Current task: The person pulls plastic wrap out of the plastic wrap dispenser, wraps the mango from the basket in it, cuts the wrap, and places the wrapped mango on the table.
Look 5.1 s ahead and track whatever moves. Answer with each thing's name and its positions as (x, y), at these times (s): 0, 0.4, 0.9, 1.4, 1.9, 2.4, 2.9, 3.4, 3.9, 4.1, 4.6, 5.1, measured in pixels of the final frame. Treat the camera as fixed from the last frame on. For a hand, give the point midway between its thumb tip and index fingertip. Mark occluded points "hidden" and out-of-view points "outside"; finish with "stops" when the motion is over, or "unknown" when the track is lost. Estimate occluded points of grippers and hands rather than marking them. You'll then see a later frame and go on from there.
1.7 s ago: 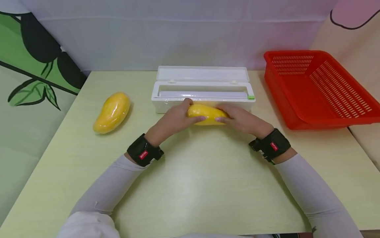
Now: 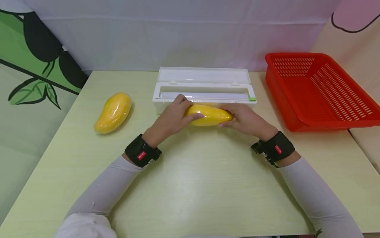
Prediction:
clear plastic wrap sheet: (208, 110) (209, 109) (210, 110) (209, 110) (209, 110) (208, 110) (207, 112) (200, 116) stops
left hand: (193, 114) (192, 113) (192, 112) (190, 112) (189, 113) (189, 114) (186, 111) (164, 95) (159, 97) (159, 100) (159, 104) (159, 105)
right hand: (212, 118) (215, 116) (216, 115) (216, 115) (215, 115) (217, 116) (223, 110) (246, 96) (246, 100) (245, 99) (242, 101) (240, 100)

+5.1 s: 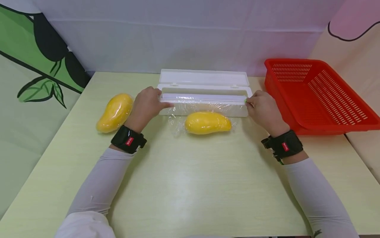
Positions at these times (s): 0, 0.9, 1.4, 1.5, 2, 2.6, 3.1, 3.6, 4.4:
green slide cutter: (246, 101) (236, 101) (232, 101) (231, 101) (227, 101) hidden hidden hidden hidden
right hand: (240, 102) (231, 102) (229, 103) (229, 103) (223, 103) (215, 103) (209, 103) (205, 105) (198, 105)

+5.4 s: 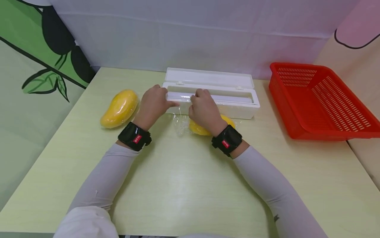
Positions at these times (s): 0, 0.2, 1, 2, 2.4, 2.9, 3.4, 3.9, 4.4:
clear plastic wrap sheet: (185, 120) (185, 120) (185, 120) (185, 120) (185, 120) (185, 120) (199, 122) (202, 121) (203, 122)
left hand: (167, 105) (166, 105) (166, 104) (160, 98) (160, 99) (166, 102) (168, 98) (181, 114) (184, 127)
right hand: (189, 105) (186, 104) (175, 104) (162, 105) (162, 105) (183, 99) (197, 113) (200, 118) (202, 120)

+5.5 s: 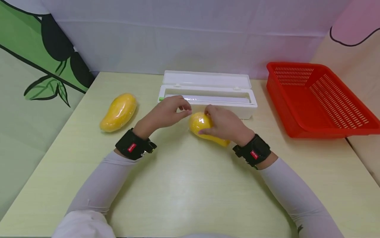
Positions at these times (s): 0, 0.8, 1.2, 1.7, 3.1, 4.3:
yellow mango: (208, 129) (204, 117) (209, 117) (208, 109) (204, 96) (212, 100)
clear plastic wrap sheet: (202, 122) (202, 113) (206, 114) (207, 106) (201, 93) (207, 97)
left hand: (186, 114) (197, 105) (199, 106) (194, 99) (179, 86) (186, 88)
right hand: (197, 124) (197, 116) (206, 110) (219, 101) (195, 109) (214, 92)

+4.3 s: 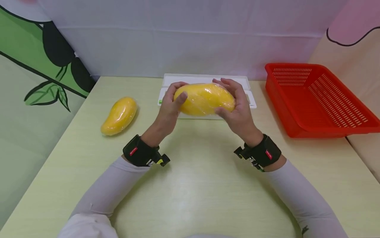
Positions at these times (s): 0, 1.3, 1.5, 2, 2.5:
yellow mango: (204, 99) (200, 125) (197, 127) (150, 102) (141, 113)
clear plastic wrap sheet: (204, 98) (200, 123) (198, 125) (151, 100) (141, 113)
left hand: (184, 90) (195, 125) (195, 127) (150, 99) (138, 106)
right hand: (211, 93) (202, 122) (198, 125) (206, 106) (219, 108)

